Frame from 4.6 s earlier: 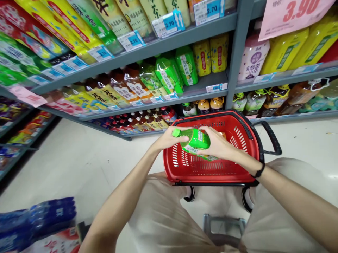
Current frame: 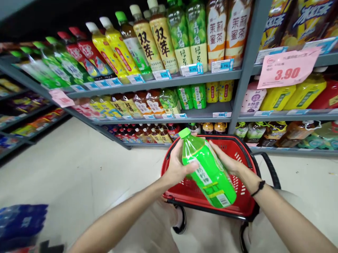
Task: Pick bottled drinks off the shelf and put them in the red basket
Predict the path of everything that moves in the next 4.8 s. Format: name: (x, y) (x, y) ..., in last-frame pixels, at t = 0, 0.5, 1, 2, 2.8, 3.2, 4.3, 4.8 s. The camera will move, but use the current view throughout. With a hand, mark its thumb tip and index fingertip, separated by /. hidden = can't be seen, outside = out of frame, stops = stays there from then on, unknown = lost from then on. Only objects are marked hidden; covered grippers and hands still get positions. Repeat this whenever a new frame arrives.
green kumquat-lemon drink bottle: (208, 171) (204, 149) (202, 149) (193, 170) (181, 175) (191, 157) (193, 165) (193, 165)
left hand: (201, 163)/(197, 134) (204, 156)/(198, 136) (197, 143)/(201, 144) (186, 143)/(201, 152) (179, 138)/(197, 150) (188, 149)/(189, 134) (195, 153)/(195, 143) (195, 152)/(194, 145)
right hand: (207, 141)/(196, 158) (209, 138)/(200, 148) unknown

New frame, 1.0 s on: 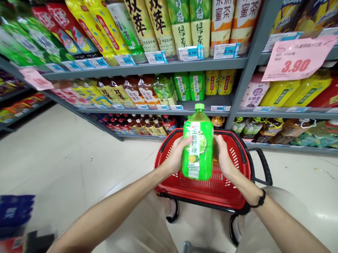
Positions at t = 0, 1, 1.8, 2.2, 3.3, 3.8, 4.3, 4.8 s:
green kumquat-lemon drink bottle: (198, 144) (187, 167) (174, 173) (186, 152) (187, 161) stops
left hand: (193, 138)/(197, 139) (181, 138)/(196, 148) (172, 132)/(193, 145) (183, 144)/(185, 127) (190, 148)/(191, 138) (190, 148)/(190, 140) (190, 149)/(190, 140) (190, 149)/(191, 137)

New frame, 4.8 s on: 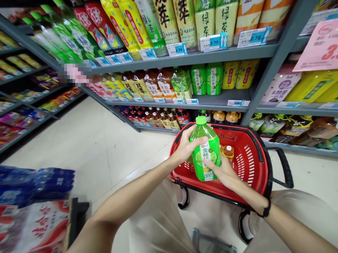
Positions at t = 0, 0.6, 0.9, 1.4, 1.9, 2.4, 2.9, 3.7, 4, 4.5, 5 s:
green kumquat-lemon drink bottle: (205, 150) (205, 149) (210, 148) (214, 154) (224, 150) (207, 149) (195, 139) (198, 143) stops
left hand: (209, 139)/(210, 128) (207, 136)/(210, 127) (204, 136)/(208, 120) (202, 133)/(209, 118) (203, 132)/(209, 119) (205, 129)/(207, 126) (181, 115)/(194, 119) (178, 110)/(190, 117) stops
right hand: (202, 159)/(204, 153) (202, 158)/(206, 152) (216, 149)/(204, 151) (226, 142)/(207, 146) (229, 139)/(213, 150) (214, 148)/(199, 158) (217, 144)/(203, 153) (204, 161)/(204, 150) (202, 163)/(205, 147) (203, 162)/(205, 148) (207, 156)/(206, 149)

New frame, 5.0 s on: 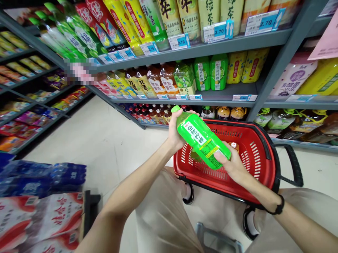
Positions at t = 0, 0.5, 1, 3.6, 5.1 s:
green kumquat-lemon drink bottle: (202, 139) (204, 138) (210, 137) (211, 157) (211, 157)
green kumquat-lemon drink bottle: (219, 72) (219, 72) (219, 72) (219, 72) (227, 75)
left hand: (182, 107)/(193, 114) (185, 109)/(194, 115) (192, 109)/(200, 115) unknown
right hand: (212, 153)/(211, 146) (217, 145)/(216, 154) (230, 137)/(217, 140) (214, 192)/(210, 190) (202, 187)/(200, 186)

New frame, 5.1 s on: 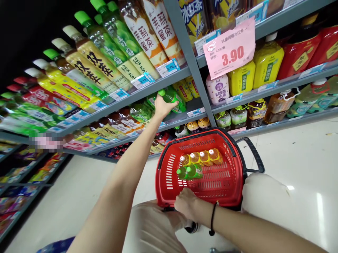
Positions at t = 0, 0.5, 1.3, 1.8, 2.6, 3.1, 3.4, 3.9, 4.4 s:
green kumquat-lemon drink bottle: (174, 100) (169, 102) (165, 165) (170, 186) (173, 182) (170, 186) stops
left hand: (177, 102)/(164, 93) (176, 105)/(159, 90) (140, 156)/(155, 142) (150, 189)/(165, 154) (161, 163)/(173, 154) (156, 166)/(170, 160) (158, 165)/(172, 159) stops
right hand: (185, 212)/(182, 211) (183, 201)/(184, 202) (182, 157)/(167, 172) (179, 153)/(166, 174) (174, 168)/(181, 173) (171, 175)/(178, 175) (173, 174)/(180, 176) (173, 173)/(180, 178) (173, 173)/(182, 178)

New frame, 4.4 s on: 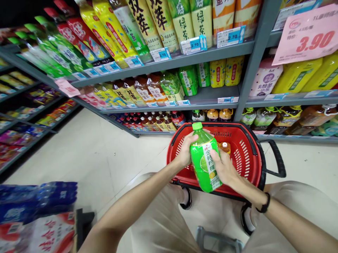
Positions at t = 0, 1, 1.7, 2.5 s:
green kumquat-lemon drink bottle: (206, 159) (206, 159) (200, 146) (205, 141)
left hand: (199, 135)/(208, 135) (199, 135)/(207, 135) (191, 116)/(198, 124) (195, 126)/(198, 122)
right hand: (209, 149)/(208, 157) (209, 148)/(207, 158) (197, 149)/(201, 142) (203, 136)/(202, 138)

